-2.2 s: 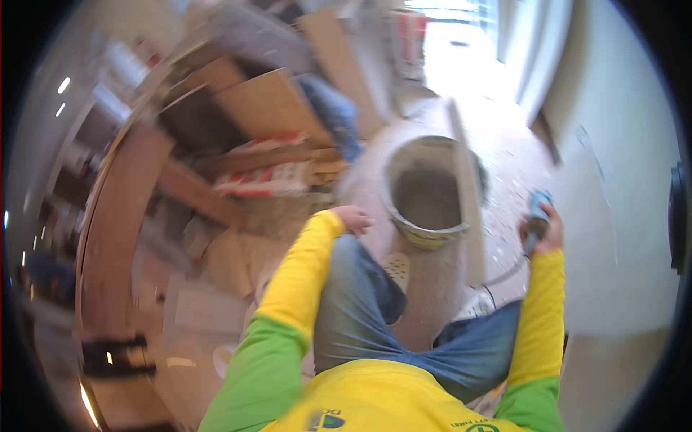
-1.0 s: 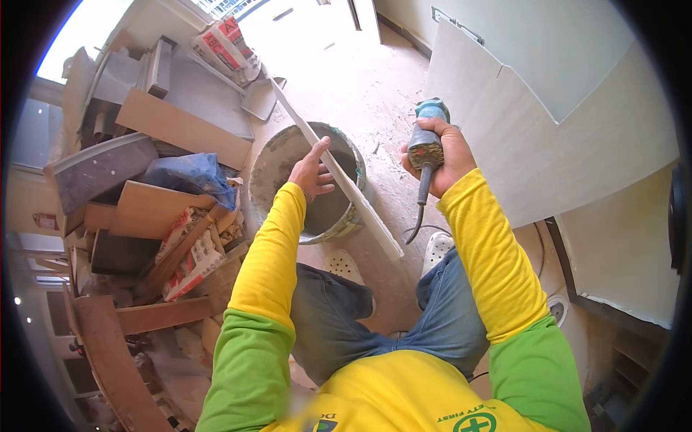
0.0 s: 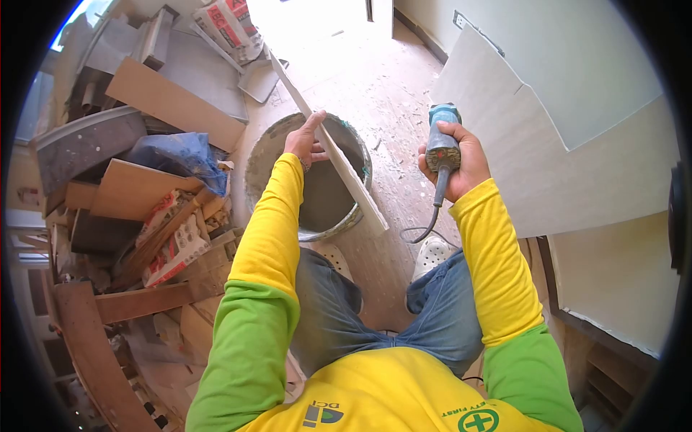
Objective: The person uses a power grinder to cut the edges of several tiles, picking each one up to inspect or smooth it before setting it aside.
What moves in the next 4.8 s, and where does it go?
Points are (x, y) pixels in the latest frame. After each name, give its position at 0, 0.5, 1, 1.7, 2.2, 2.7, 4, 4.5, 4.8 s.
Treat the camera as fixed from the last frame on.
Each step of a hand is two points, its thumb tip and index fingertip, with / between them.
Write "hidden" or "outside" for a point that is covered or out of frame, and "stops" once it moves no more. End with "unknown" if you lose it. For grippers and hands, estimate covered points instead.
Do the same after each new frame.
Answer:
teal corded angle grinder: (443, 135) (443, 133) (435, 132) (287, 139) (217, 205) (209, 228) (297, 221) (293, 209) (307, 203)
long narrow pale tile strip: (328, 144) (327, 142) (326, 140) (316, 131) stops
left hand: (323, 109)/(321, 121) (320, 105)/(315, 122) (334, 121)/(330, 134) (278, 131)/(313, 131) (198, 203)/(225, 182) (188, 220)/(205, 196) (292, 220)/(310, 189) (297, 208)/(311, 200) (311, 199)/(330, 196)
right hand: (442, 119)/(435, 131) (441, 118)/(434, 130) (431, 119)/(425, 128) (302, 209)/(327, 146) (259, 238)/(259, 173) (487, 132)/(501, 124) (304, 289)/(334, 208) (316, 280)/(323, 210) (322, 273)/(332, 210)

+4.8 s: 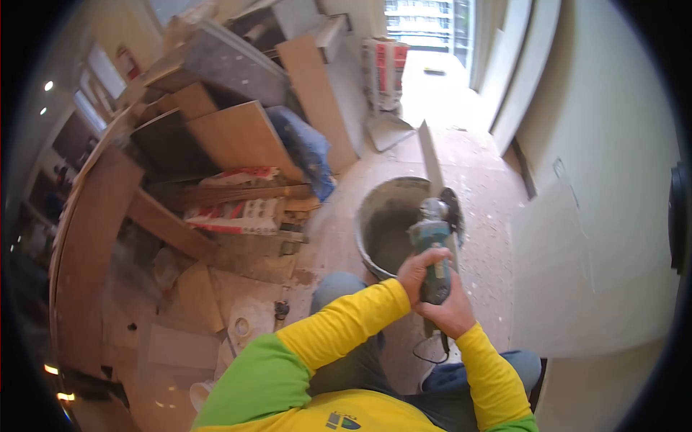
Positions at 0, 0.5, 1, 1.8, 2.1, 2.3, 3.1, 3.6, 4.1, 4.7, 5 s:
teal corded angle grinder: (434, 248) (424, 243) (439, 243) (431, 248) (431, 248) (436, 248) (482, 235) (468, 230) (461, 225) (447, 224) (444, 225)
left hand: (442, 247)/(448, 252) (427, 246)/(431, 229) (445, 255)/(447, 231) (434, 255)/(445, 251) (439, 251)/(446, 248) (440, 250)/(447, 247) (458, 319)/(456, 249) (447, 315)/(438, 252) (429, 248)/(433, 225) (455, 215)/(454, 223) (451, 216)/(451, 223)
right hand: (417, 302)/(443, 263) (410, 301)/(430, 261) (426, 299)/(443, 261) (416, 301)/(442, 259) (424, 301)/(445, 266) (428, 299)/(446, 267) (462, 271)/(470, 252) (453, 266)/(456, 246) (446, 273)/(468, 247) (436, 264)/(460, 240) (435, 265)/(454, 243)

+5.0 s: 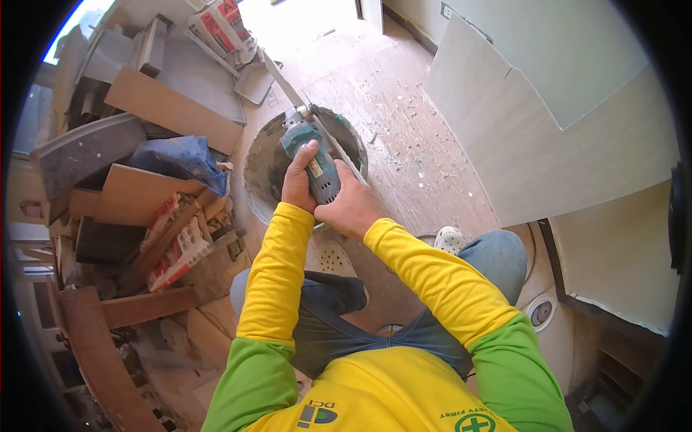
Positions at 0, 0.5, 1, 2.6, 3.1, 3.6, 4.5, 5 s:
left hand: (311, 139)/(324, 143) (309, 142)/(320, 144) (310, 144)/(320, 146) (317, 153)/(324, 153) (318, 153)/(325, 154) (316, 153)/(325, 154) (313, 156)/(316, 145) (316, 161)/(303, 134)

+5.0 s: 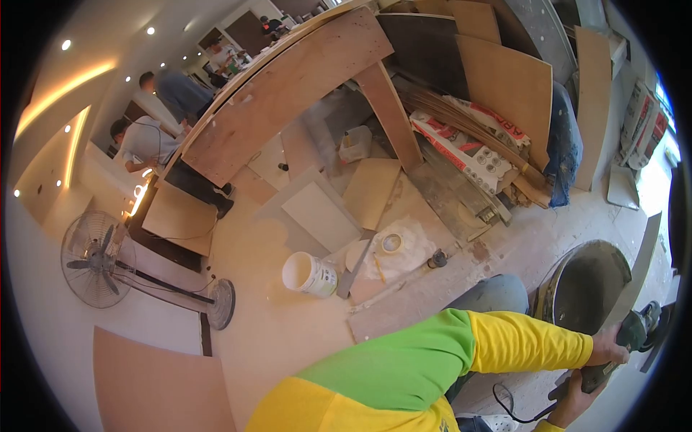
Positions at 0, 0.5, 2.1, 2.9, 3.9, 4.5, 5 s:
teal corded angle grinder: (621, 343) (624, 393) hidden (621, 357) (611, 345) stops
right hand: (583, 366)/(603, 359) (585, 382)/(599, 375) (573, 410)/(593, 405) (571, 387)/(609, 376) (578, 371)/(603, 367) stops

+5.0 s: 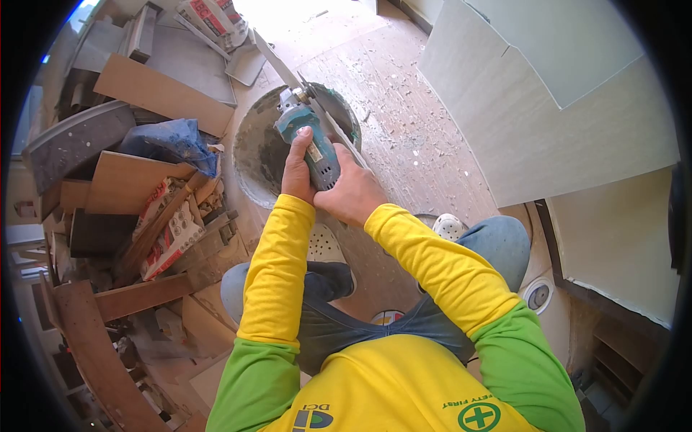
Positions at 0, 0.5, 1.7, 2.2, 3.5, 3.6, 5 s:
teal corded angle grinder: (307, 136) (307, 137) (308, 141) (309, 142) (312, 147) (312, 148) (317, 155)
left hand: (304, 125)/(324, 129) (305, 126)/(323, 131) (309, 130)/(322, 133) (311, 131)/(325, 135) (311, 136)/(328, 138) (311, 137)/(327, 138) (319, 143)/(332, 145)
right hand: (321, 190)/(340, 138) (321, 191)/(340, 140) (323, 197)/(344, 144) (322, 197)/(342, 148) (325, 203)/(347, 150) (325, 204)/(346, 151) (332, 210)/(351, 157)

